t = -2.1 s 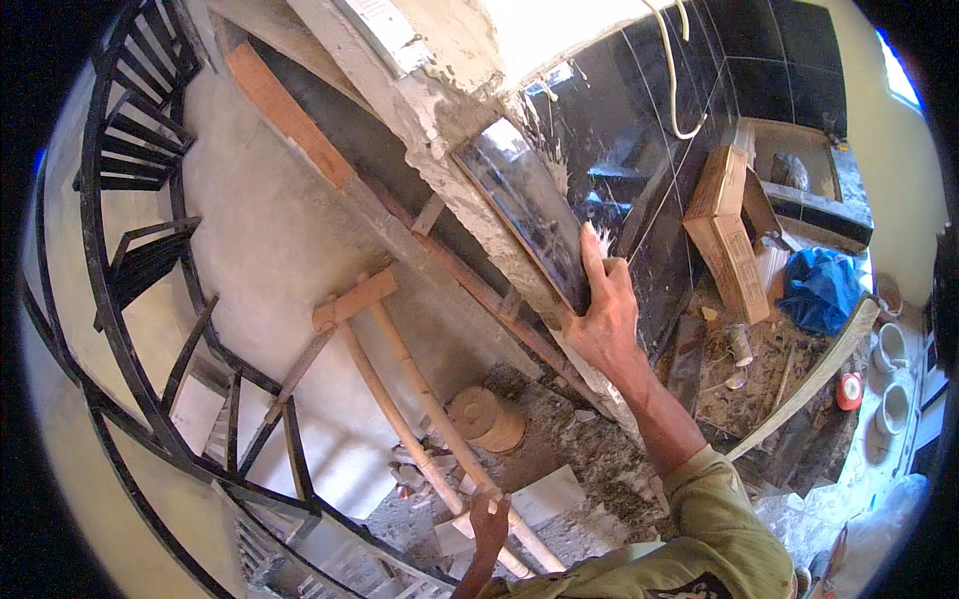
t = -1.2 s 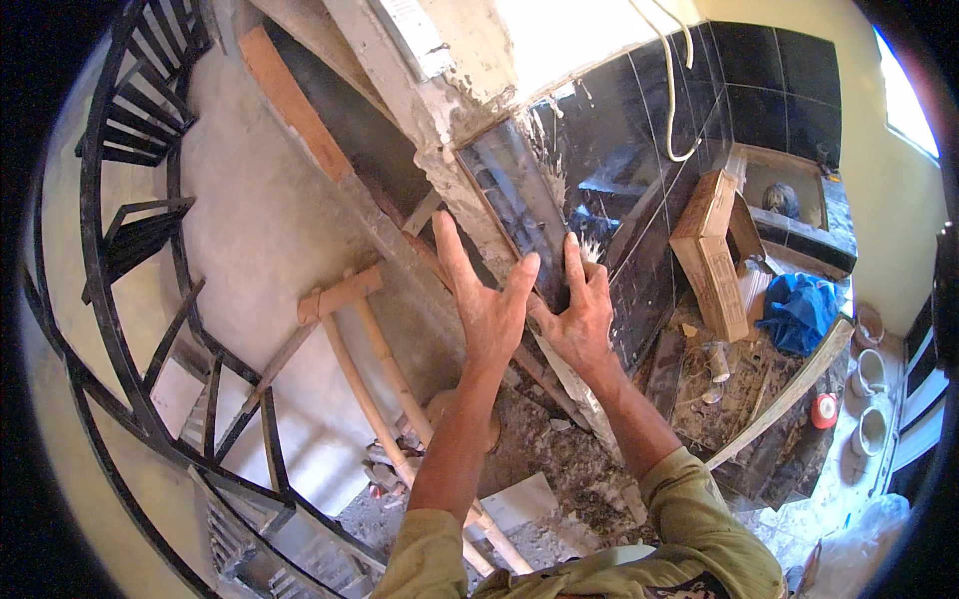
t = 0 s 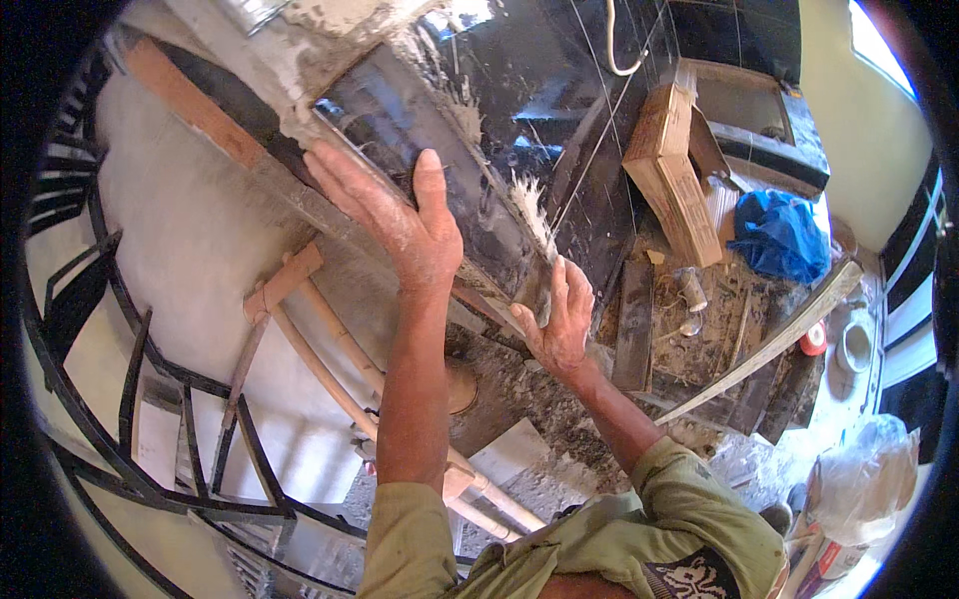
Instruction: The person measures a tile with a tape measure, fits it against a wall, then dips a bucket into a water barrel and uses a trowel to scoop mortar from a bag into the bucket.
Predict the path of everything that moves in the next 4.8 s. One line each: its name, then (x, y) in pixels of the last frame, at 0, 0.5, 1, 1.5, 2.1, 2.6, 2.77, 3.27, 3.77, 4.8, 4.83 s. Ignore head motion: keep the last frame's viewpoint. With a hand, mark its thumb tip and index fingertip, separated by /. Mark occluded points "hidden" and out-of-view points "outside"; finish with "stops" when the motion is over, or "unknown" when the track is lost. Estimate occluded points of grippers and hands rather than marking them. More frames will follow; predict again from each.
narrow glossy black tile strip: (437, 172) (426, 160) (445, 146) (459, 148) (450, 173) (438, 171) (429, 187) (473, 278) (622, 431) (774, 392) (772, 388)
left hand: (437, 154)/(318, 146) (425, 162)/(318, 153) (439, 158)/(339, 140) (453, 154)/(336, 131) (436, 157)/(320, 143) (422, 147)/(309, 143) (412, 155)/(302, 150) (444, 253)/(373, 226) (612, 436)/(620, 401) (607, 436)/(609, 416) (607, 438)/(606, 420)
right hand: (515, 306)/(563, 258) (499, 302)/(527, 253) (507, 289)/(517, 245) (508, 293)/(533, 241) (520, 304)/(567, 258) (514, 268)/(537, 251) (508, 262)/(521, 261) (548, 370)/(540, 358) (673, 463)/(677, 449) (790, 392)/(788, 398) (788, 388)/(787, 394)

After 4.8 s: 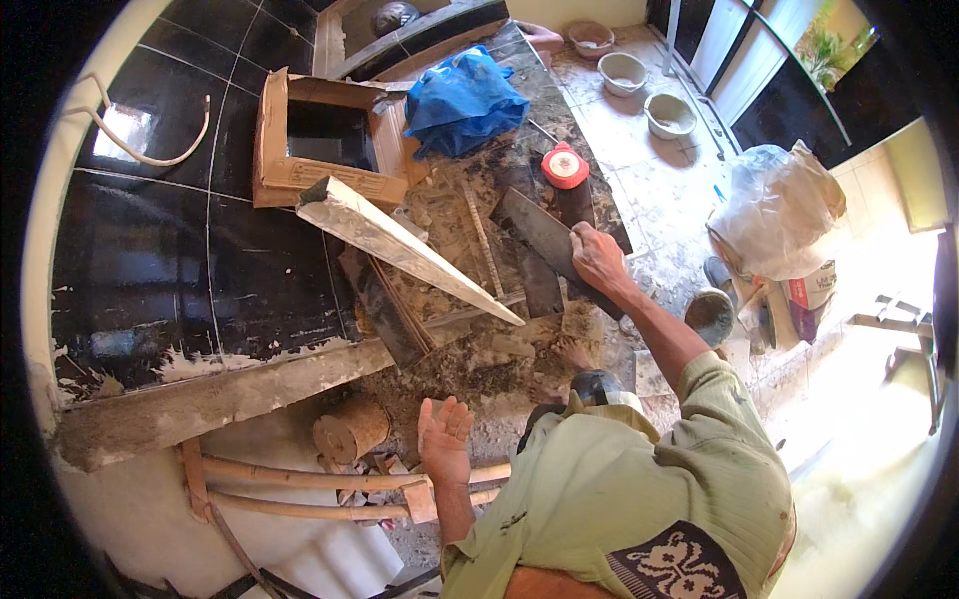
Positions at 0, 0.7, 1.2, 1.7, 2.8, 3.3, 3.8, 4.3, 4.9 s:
narrow glossy black tile strip: (554, 249) (546, 239) (542, 236) (558, 227) stops
mortar-caked bucket with wire handle: (710, 316) (710, 316) (710, 316) (710, 316) (710, 316) (710, 316) (710, 316) (709, 315) (727, 335)
left hand: (423, 424)/(422, 400) (444, 429)/(440, 417) (457, 433)/(454, 424) (458, 433)/(452, 422) outside (734, 574)/(783, 577) (636, 373)/(635, 374) (568, 395)/(561, 397) (647, 381)/(619, 359)
right hand: (572, 236)/(579, 238) (563, 217)/(566, 216) (555, 221)/(556, 217) (582, 236)/(585, 223) (632, 473)/(635, 467) (683, 485)/(682, 483) (723, 422)/(726, 418) (726, 329)/(735, 323) (730, 345)/(728, 348)

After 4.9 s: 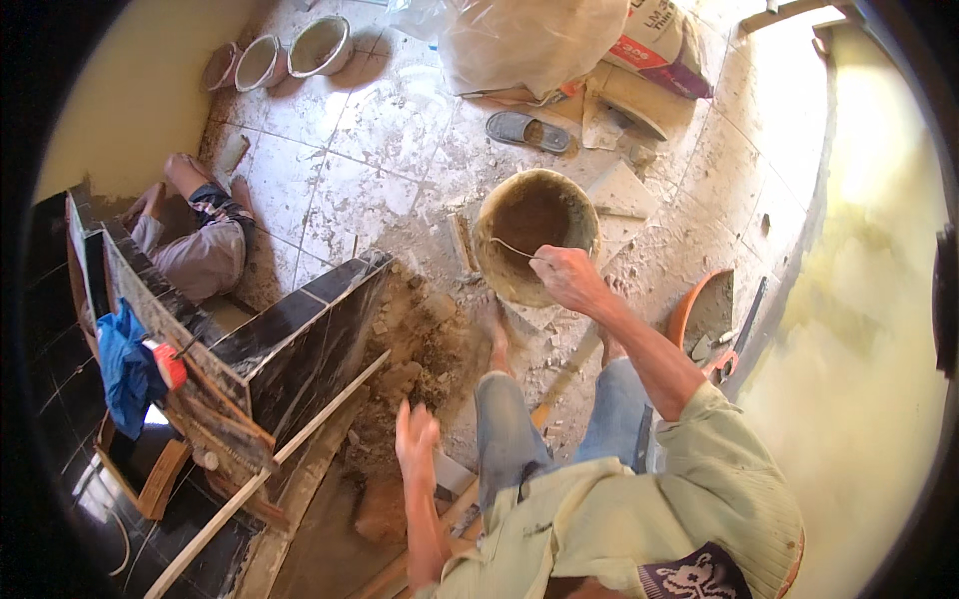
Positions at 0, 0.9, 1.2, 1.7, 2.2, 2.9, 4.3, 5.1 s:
mortar-caked bucket with wire handle: (536, 237) (738, 346) (696, 295) (577, 258) (624, 203) (710, 244) (673, 284) (788, 206)
pointed metal trowel: (706, 346) (706, 346) (706, 346) (706, 346) (706, 346) (706, 346) (742, 356) (814, 390)
left hand: (437, 421)/(408, 401) (687, 364)/(661, 345) (690, 367)/(676, 355) (596, 335)/(591, 336) (651, 257)/(643, 255) (735, 277)/(724, 270) (700, 315)/(692, 303) (798, 233)/(786, 226)
right hand: (535, 265)/(541, 267) (817, 313)/(820, 297) (871, 299)/(880, 284) (690, 477)/(689, 476) (747, 429)/(743, 429) (733, 397)/(733, 393) (733, 391)/(737, 389) (788, 408)/(786, 414)

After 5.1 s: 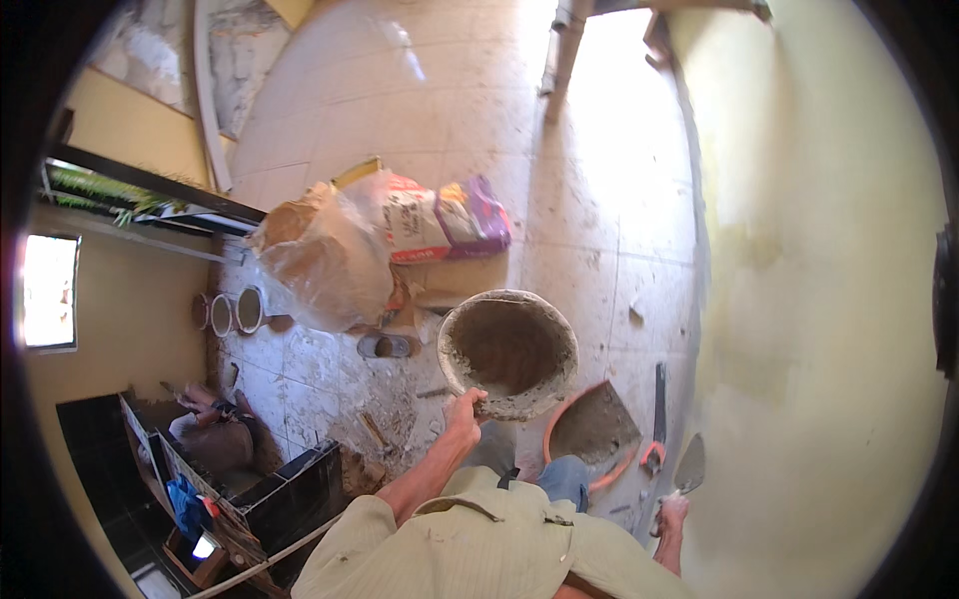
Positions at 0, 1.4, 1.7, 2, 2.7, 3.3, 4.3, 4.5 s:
mortar-caked bucket with wire handle: (508, 353) (396, 22) outside outside outside outside outside outside
pointed metal trowel: (688, 470) (431, 12) (413, 2) (403, 1) outside outside outside outside
left hand: (482, 391)/(473, 389) (386, 36)/(382, 37) outside outside outside outside outside outside
right hand: (663, 495)/(664, 500) (463, 23)/(462, 21) (433, 11)/(433, 14) (422, 8)/(420, 10) outside outside outside outside

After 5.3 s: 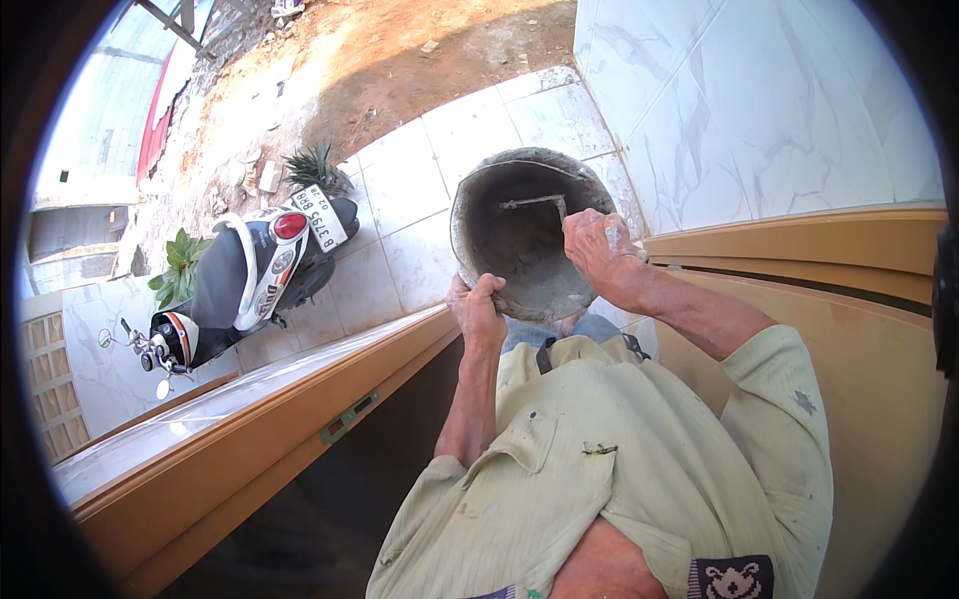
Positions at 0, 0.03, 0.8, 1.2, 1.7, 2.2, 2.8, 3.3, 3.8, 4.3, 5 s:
mortar-caked bucket with wire handle: (533, 234) (532, 227) (459, 84) (440, 35) outside outside outside outside outside outside outside
pointed metal trowel: (544, 202) (542, 203) (468, 91) (447, 23) outside outside outside outside outside outside outside
left hand: (496, 280)/(483, 267) (496, 274)/(483, 261) (427, 117)/(421, 105) (413, 63)/(408, 56) (423, 15)/(413, 13) outside outside outside outside outside outside
right hand: (593, 248)/(592, 227) (591, 244)/(591, 224) (523, 103)/(512, 85) (493, 34)/(492, 24) outside outside outside outside outside outside outside

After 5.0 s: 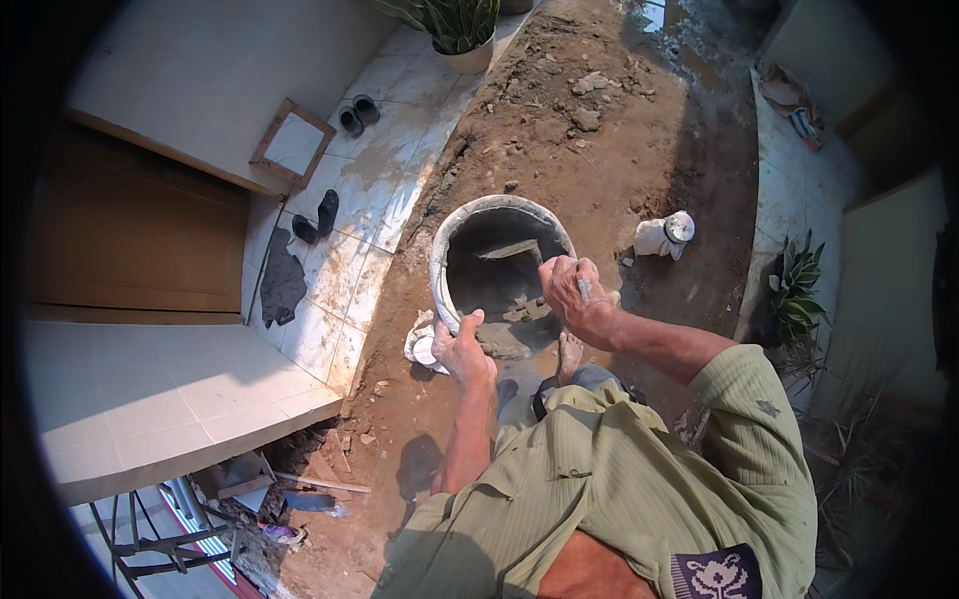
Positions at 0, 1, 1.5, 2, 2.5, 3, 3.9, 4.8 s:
mortar-caked bucket with wire handle: (503, 276) (587, 28) outside outside outside outside outside hidden
pointed metal trowel: (517, 250) (606, 32) outside outside outside (732, 18) outside hidden
left hand: (479, 317)/(464, 308) (571, 34)/(555, 24) outside outside outside outside outside unknown
right hand: (571, 288)/(566, 268) (623, 62)/(624, 59) (667, 11)/(666, 7) outside (728, 1)/outside (717, 16)/(724, 22) outside/(751, 1) outside/(765, 4)

